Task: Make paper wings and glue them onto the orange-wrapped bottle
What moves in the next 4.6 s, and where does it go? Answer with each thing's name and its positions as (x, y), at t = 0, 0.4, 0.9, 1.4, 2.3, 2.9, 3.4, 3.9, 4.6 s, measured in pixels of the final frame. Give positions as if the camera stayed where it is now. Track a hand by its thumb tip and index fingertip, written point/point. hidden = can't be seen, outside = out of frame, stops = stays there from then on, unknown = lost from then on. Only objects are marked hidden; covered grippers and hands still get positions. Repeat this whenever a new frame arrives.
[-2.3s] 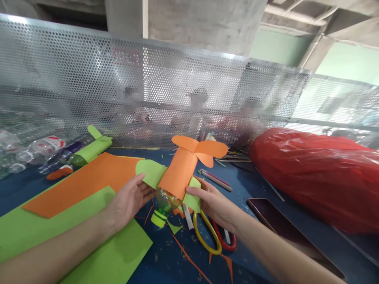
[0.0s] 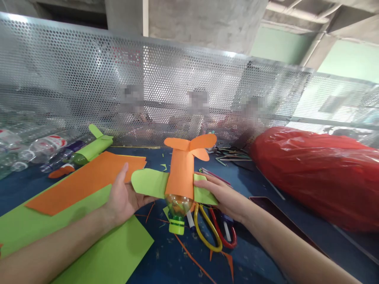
orange-wrapped bottle airplane with green wings: (181, 178) (179, 194) (169, 192) (158, 175) (158, 172) (160, 171) (155, 160) (154, 162) (153, 165)
light green paper sheet: (98, 245) (98, 245) (98, 245) (98, 245) (98, 245) (98, 245) (98, 245) (98, 245) (87, 232)
left hand: (132, 163)/(156, 172) (149, 168)/(169, 187) (160, 183)/(166, 181) (153, 174)/(157, 173) (157, 192)/(156, 179) (153, 188)/(154, 183) unknown
right hand: (192, 181)/(185, 174) (193, 188)/(184, 179) (192, 174)/(186, 174) (187, 194)/(184, 184) (189, 182)/(184, 178) (193, 180)/(186, 174) (182, 165)/(179, 165) unknown

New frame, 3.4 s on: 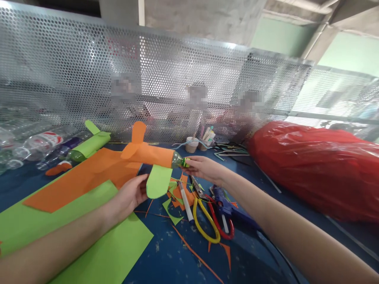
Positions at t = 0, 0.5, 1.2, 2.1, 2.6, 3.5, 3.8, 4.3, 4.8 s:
light green paper sheet: (98, 243) (98, 243) (87, 228) (126, 262) (147, 249) (155, 232) (161, 210) (151, 188) (147, 199)

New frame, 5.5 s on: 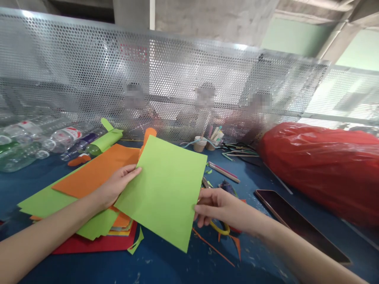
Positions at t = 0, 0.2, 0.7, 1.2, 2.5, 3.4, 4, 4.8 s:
light green paper sheet: (165, 189) (163, 199) (146, 225) (142, 251) (147, 230) stops
left hand: (147, 168)/(150, 169) (147, 171)/(151, 173) (150, 181)/(156, 185) (164, 221)/(159, 228) (108, 275)/(121, 272) unknown
right hand: (191, 212)/(182, 207) (192, 230)/(183, 233) (186, 244)/(187, 250) outside/(175, 283) (189, 240)/(190, 238) (191, 240)/(191, 238) (191, 239)/(186, 244) (190, 240)/(186, 247)

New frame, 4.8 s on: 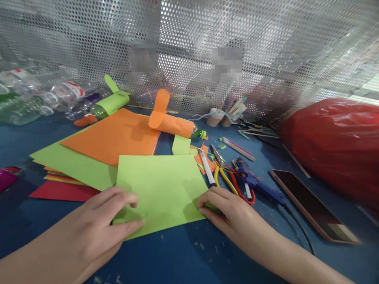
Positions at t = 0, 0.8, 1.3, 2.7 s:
right hand: (203, 207)/(199, 211) (204, 205)/(199, 210) (202, 208)/(199, 212) (190, 237)/(175, 227)

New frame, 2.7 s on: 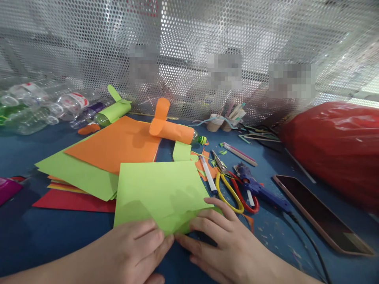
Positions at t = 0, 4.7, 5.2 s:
light green paper sheet: (161, 197) (174, 186) (169, 192)
left hand: (166, 269)/(176, 241) (142, 192)/(149, 190) (216, 124)/(208, 120)
right hand: (191, 248)/(176, 237) (222, 217)/(210, 216) (227, 210)/(211, 205)

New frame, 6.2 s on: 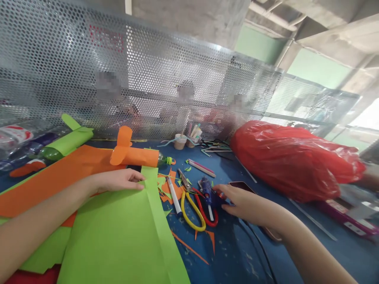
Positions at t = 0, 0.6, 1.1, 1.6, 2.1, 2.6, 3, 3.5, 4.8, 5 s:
light green paper sheet: (121, 241) (123, 237) (125, 232) (125, 229) (126, 230) (131, 229) (148, 222) (170, 185) (155, 197) (150, 179)
scissors with yellow and red handles: (194, 201) (192, 200) (192, 202) (202, 188) (204, 191) (206, 193) (207, 195) (225, 182) (226, 182) (217, 191)
left hand: (147, 188)/(147, 190) (147, 182)/(146, 186) (145, 178)/(147, 182) (145, 179)/(146, 182) (146, 178)/(146, 181) (149, 176)/(151, 180) (137, 149)/(151, 171) (150, 169)/(155, 165) (135, 177)/(140, 174) (131, 168)/(134, 163)
right hand: (225, 203)/(212, 193) (199, 211)/(207, 214) (204, 213)/(209, 222) (210, 209)/(207, 208) (205, 183)/(194, 211) unknown

